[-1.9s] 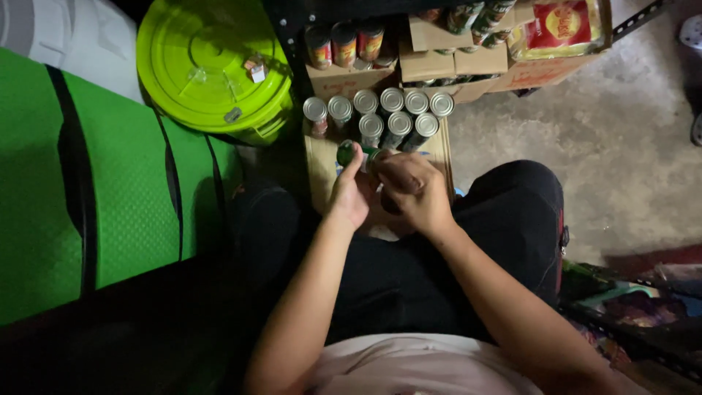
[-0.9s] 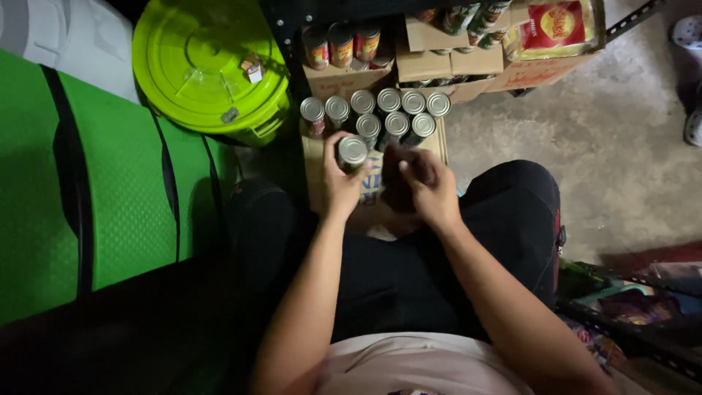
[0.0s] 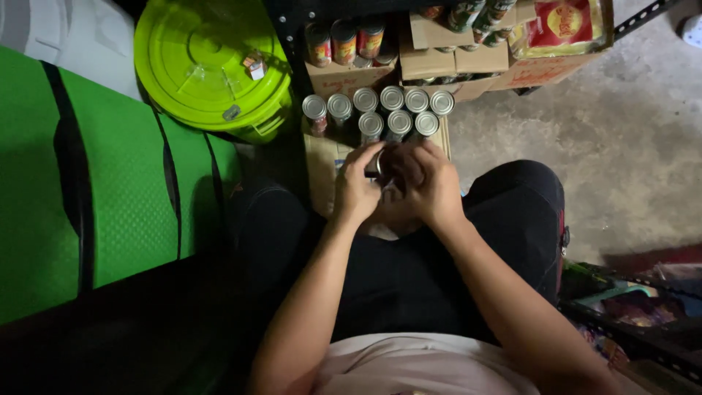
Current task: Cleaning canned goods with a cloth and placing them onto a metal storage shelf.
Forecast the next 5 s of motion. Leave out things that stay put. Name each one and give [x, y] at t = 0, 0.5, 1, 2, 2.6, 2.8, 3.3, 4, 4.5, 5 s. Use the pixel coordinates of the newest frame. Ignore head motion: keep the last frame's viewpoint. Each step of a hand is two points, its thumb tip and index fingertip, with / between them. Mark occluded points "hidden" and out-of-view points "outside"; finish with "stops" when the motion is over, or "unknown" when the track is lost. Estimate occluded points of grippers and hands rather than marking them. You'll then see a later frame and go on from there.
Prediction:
green KIM can: [372, 163] [359, 151] [366, 153] [389, 151] [456, 36] hidden hidden hidden hidden hidden
dark brown cloth: [401, 168] [408, 182] [394, 193] [397, 205] [397, 205] hidden hidden hidden hidden hidden
left hand: [375, 174]/[381, 144] [379, 158]/[356, 135] [361, 149]/[367, 136] [378, 158]/[377, 132] [441, 89]/[431, 9] unknown
right hand: [394, 185]/[406, 169] [401, 178]/[407, 162] [418, 162]/[419, 149] [408, 157]/[405, 145] [462, 95]/[481, 51] unknown

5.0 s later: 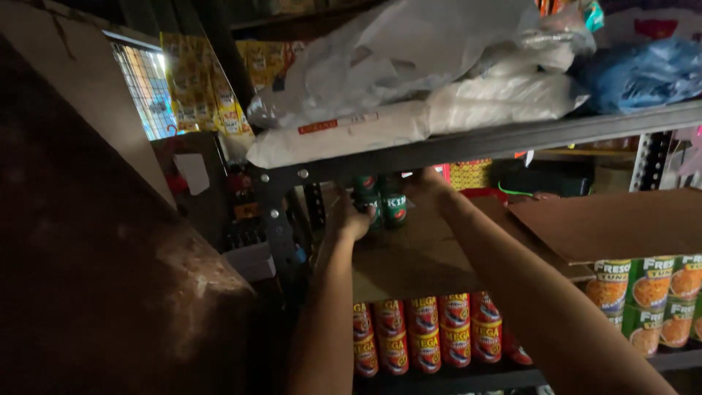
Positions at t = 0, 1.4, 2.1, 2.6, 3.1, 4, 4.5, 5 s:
left hand: [372, 207]/[347, 182] outside outside outside outside outside outside outside
right hand: [408, 157]/[394, 159] outside outside outside outside outside outside outside

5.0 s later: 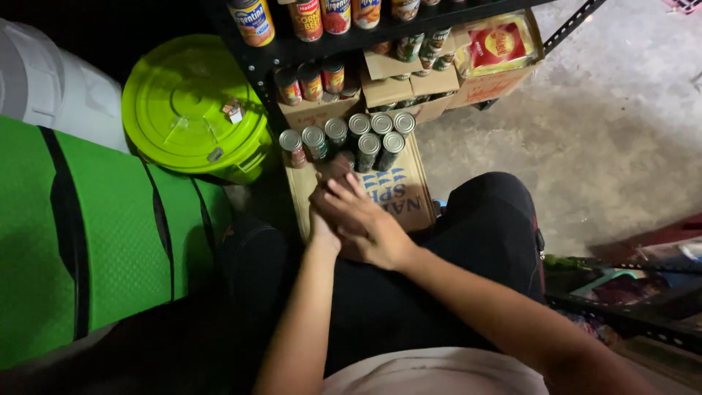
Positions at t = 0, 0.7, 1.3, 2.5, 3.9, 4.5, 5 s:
dark brown cloth: [338, 179] [353, 176] [326, 192] [353, 190] [368, 198] [369, 203] [371, 203]
left hand: [334, 185]/[354, 178] [335, 183]/[355, 174] [320, 186]/[340, 178] [318, 176]/[341, 169] [323, 180]/[339, 178] [326, 184]/[339, 181] [329, 181]/[332, 174]
right hand: [350, 225]/[332, 190] [355, 208]/[349, 170] [348, 232]/[326, 191] [360, 210]/[353, 185] [368, 212]/[359, 185] [365, 211]/[357, 189] [367, 200]/[362, 182]

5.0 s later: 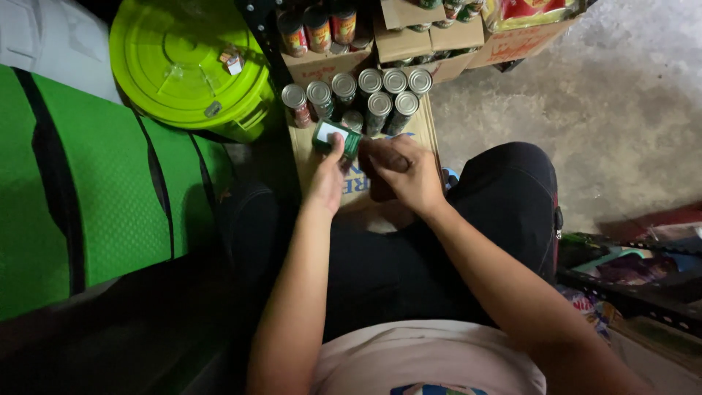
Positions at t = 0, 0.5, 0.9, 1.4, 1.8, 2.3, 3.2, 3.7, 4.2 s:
green KIM can: [337, 139] [355, 147] [357, 149] [361, 151] [361, 150] [350, 153] [361, 136] [373, 140] [375, 142]
dark brown cloth: [382, 166] [382, 150] [383, 152] [389, 152] [385, 155] [387, 173] [376, 186] stops
left hand: [336, 137]/[339, 129] [356, 159]/[359, 123] [356, 163]/[365, 126] [362, 160]/[368, 126] [353, 164]/[362, 129] [356, 159]/[352, 129] [360, 145]/[349, 124] [363, 152]/[355, 129] [365, 153]/[357, 129]
right hand: [377, 162]/[374, 141] [383, 162]/[381, 133] [380, 164]/[372, 135] [382, 153]/[380, 131] [380, 167]/[375, 148] [388, 164]/[383, 148] [383, 140]/[372, 129] [392, 141]/[366, 135] [390, 145]/[382, 121]

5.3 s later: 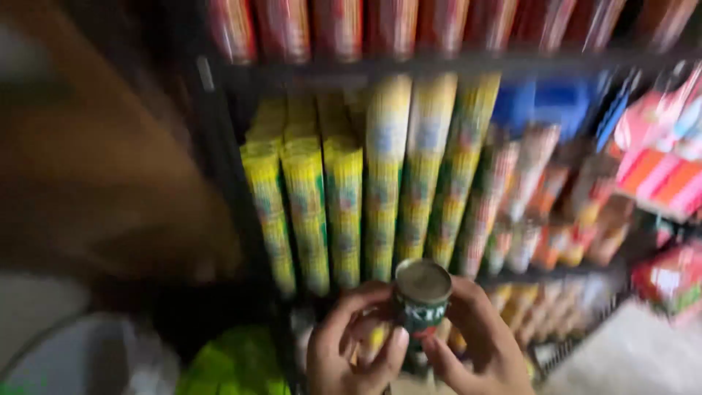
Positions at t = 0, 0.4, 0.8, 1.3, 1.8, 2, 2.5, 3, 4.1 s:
green KIM can: [421, 300] outside hidden hidden outside outside outside stops
left hand: [400, 332]/[386, 292] [382, 86]/[369, 55] outside outside outside outside [350, 13]/outside [353, 6]/outside outside
right hand: [425, 333]/[433, 278] [415, 110]/[427, 61] outside outside [384, 55]/[386, 41] [390, 82]/[392, 65] [445, 23]/outside [386, 39]/[387, 26] outside

